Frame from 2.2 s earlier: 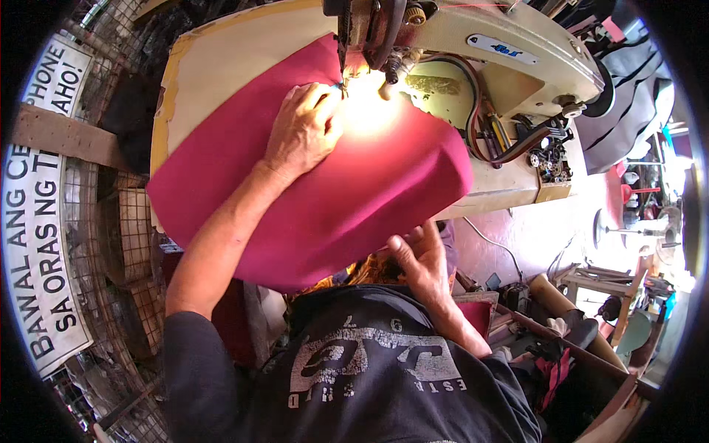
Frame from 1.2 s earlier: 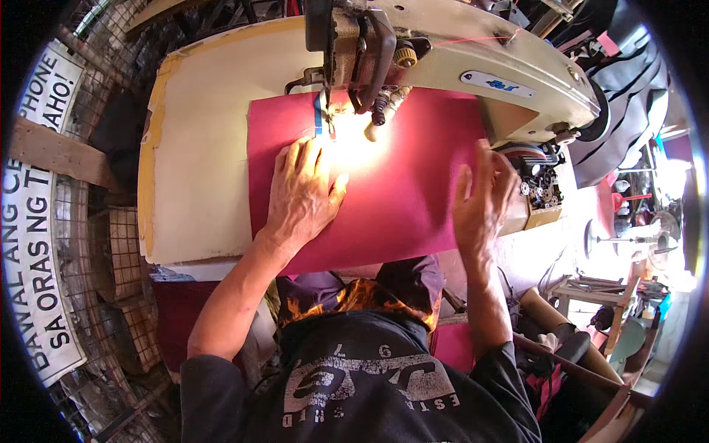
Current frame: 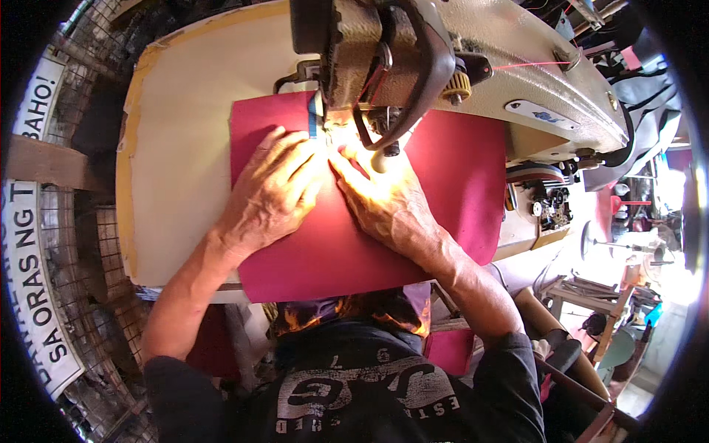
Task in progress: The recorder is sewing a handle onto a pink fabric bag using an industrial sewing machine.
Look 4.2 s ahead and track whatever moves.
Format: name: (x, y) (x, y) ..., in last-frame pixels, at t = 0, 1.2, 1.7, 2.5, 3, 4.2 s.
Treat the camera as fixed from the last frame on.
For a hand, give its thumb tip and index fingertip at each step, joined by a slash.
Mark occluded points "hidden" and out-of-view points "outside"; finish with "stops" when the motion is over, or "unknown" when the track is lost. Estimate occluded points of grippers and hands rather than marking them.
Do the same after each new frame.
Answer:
striped webbing strap: (316, 116) (314, 100) (315, 99) (314, 98) (317, 98) (313, 119)
sewing machine handwheel: (623, 138) (626, 115) (625, 120) (630, 126) (623, 139) (625, 138)
left hand: (312, 183)/(322, 159) (311, 166)/(322, 139) (311, 165)/(321, 137) (310, 163)/(323, 138) (313, 160)/(327, 132) (217, 172)/(226, 133)
right hand: (352, 187)/(338, 155) (607, 82)/(605, 82) (614, 103)/(610, 76) (619, 95)/(613, 86) (624, 162)/(626, 153) (439, 213)/(416, 195)

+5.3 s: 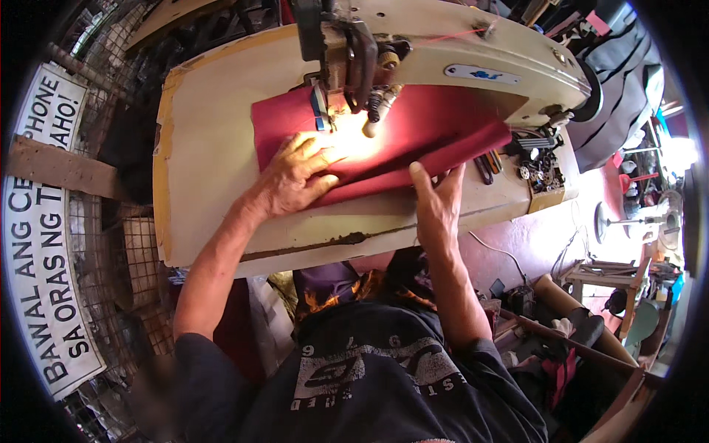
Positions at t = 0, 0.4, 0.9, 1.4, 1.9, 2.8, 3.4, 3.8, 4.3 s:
pink fabric bag panel: (371, 150) (328, 129) (327, 129) (328, 132) (325, 127) (334, 131) (335, 131) (335, 133) (329, 135)
striped webbing strap: (319, 109) (279, 126) (269, 112) stops
left hand: (334, 180)/(342, 153) (425, 182)/(397, 136) (315, 156)/(322, 138) (317, 155)/(327, 139) (315, 156)/(326, 135) (316, 167)/(328, 134) (317, 165)/(329, 130) (317, 161)/(327, 122) (322, 162)/(326, 122)
right hand: (418, 170)/(442, 141) (406, 109)/(423, 90) (403, 141)/(401, 113) (346, 175)/(343, 144) (345, 175)/(343, 144) (377, 212)/(363, 162) (573, 41)/(569, 37) (577, 43)/(573, 48) (599, 121)/(606, 107)

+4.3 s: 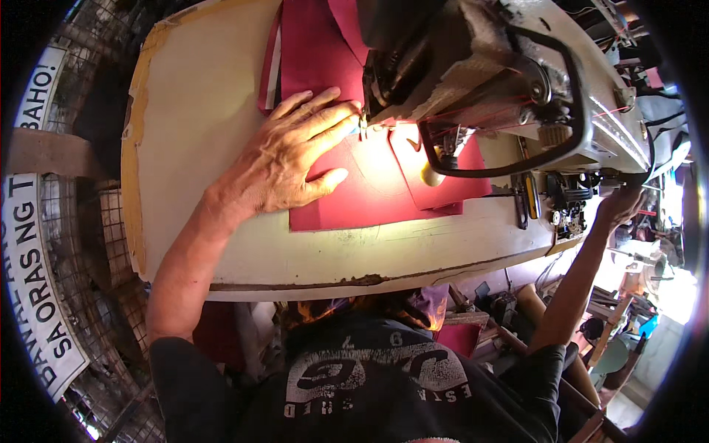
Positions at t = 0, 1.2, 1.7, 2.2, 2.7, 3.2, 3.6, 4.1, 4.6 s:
pink fabric bag panel: (354, 138) (278, 114) (270, 124) (280, 115) (282, 104) (269, 105) (271, 104) (276, 100) (262, 130)
striped webbing strap: (269, 89) (337, 221) (340, 227) (333, 216) (333, 209) (336, 206) (341, 209) (336, 207) (357, 203)
left hand: (339, 173)/(353, 120) (330, 165)/(349, 138) (340, 183)/(357, 157) (335, 170)/(355, 148) (335, 165)/(353, 142) (330, 165)/(352, 127) (331, 164)/(354, 118) (332, 163)/(354, 125) (331, 178)/(337, 126)
right hand: (633, 178)/(645, 170) (389, 152)/(389, 134) (393, 147)/(392, 132) (404, 148)/(405, 125) (441, 142)/(444, 118) (668, 138)/(666, 121) (641, 147)/(640, 133) (646, 128)/(643, 106) (649, 149)/(644, 145)

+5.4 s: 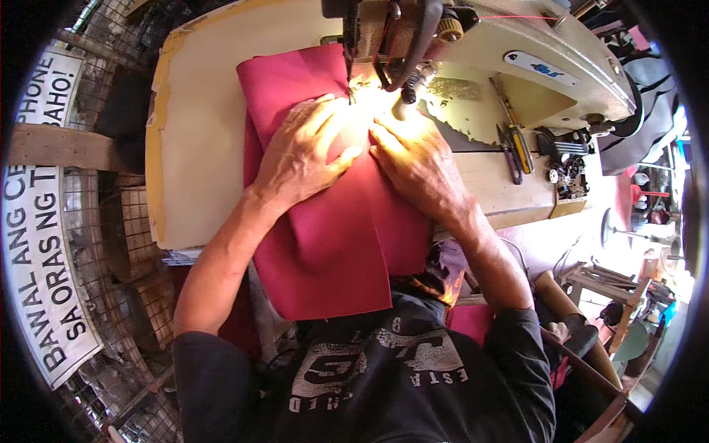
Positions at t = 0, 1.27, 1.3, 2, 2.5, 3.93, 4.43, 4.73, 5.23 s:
pink fabric bag panel: (338, 194) (340, 188) (340, 188) (336, 184) (334, 186) (332, 180) (332, 178) stops
sewing machine handwheel: hidden (635, 111) (635, 111) (635, 111) (635, 111) (635, 111) (632, 96) stops
sewing machine reverse lever: (599, 127) (546, 138) (546, 138) (547, 139) (604, 120) stops
right hand: (380, 153)/(376, 130) (547, 157)/(557, 144) (547, 157)/(556, 144) (541, 161)/(549, 147) (440, 157)/(439, 131) unknown

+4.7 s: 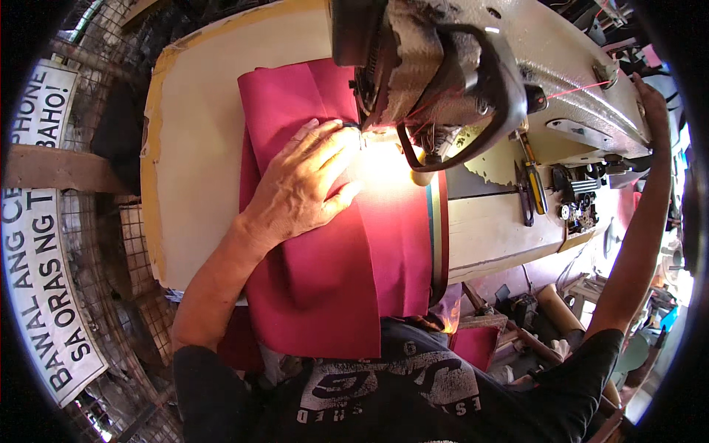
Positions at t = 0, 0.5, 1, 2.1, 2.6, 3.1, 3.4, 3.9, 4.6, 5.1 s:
pink fabric bag panel: (338, 221) (339, 221) (339, 223) (340, 224) (341, 222) (339, 219) (341, 217) (342, 212) (326, 167) (316, 153)
sewing machine handwheel: (648, 127) (649, 129) (652, 139) (653, 145) (653, 145) (653, 145) (648, 131) (641, 138) (652, 138) (648, 147)
sewing machine reverse lever: (629, 165) (629, 165) (629, 165) (565, 179) (566, 180) (620, 168) stops
left hand: (354, 186)/(358, 148) (351, 186)/(355, 139) (353, 185)/(360, 141) (351, 178)/(357, 140) (352, 183)/(361, 142) (353, 179)/(357, 139) (352, 180)/(355, 142) (352, 176)/(359, 136) (337, 105)/(340, 74) (341, 213)/(377, 199)
right hand: (638, 83)/(634, 71) (644, 100)/(638, 77) (658, 139)/(661, 128) (562, 196)/(579, 180) (561, 195)/(584, 180) (647, 148)/(663, 135) (642, 112)/(644, 91) (639, 158)/(635, 149) (652, 147)/(661, 143) (394, 240)/(389, 212)

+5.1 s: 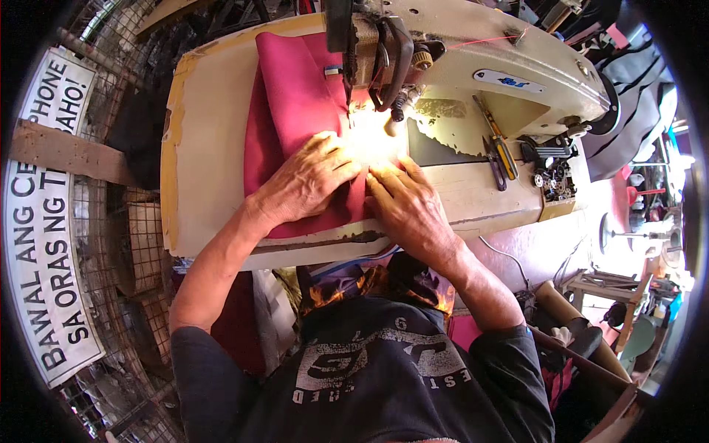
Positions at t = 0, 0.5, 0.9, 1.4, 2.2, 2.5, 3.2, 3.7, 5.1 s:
pink fabric bag panel: (316, 133) (284, 148) (316, 161) (319, 154) (295, 155) (295, 155) (293, 153) (286, 153) (285, 154)
striped webbing strap: (360, 261) (360, 261) (461, 226) (508, 154) (473, 182) (487, 159) (427, 117) (413, 130) (409, 131)
left hand: (336, 180)/(364, 164) (180, 189)/(186, 182) (237, 196)/(250, 175) (387, 206)/(398, 192) (454, 264)/(459, 241) (443, 264)/(443, 253) (385, 173)/(391, 161) (374, 187)/(382, 173) (380, 179)/(378, 169)
right hand: (381, 202)/(375, 177) (380, 202)/(376, 177) (455, 156)/(461, 128) (461, 132)/(465, 119) (457, 239)/(481, 221) (474, 207)/(482, 191) (414, 180)/(413, 157) (391, 205)/(403, 173) (399, 193)/(402, 188)

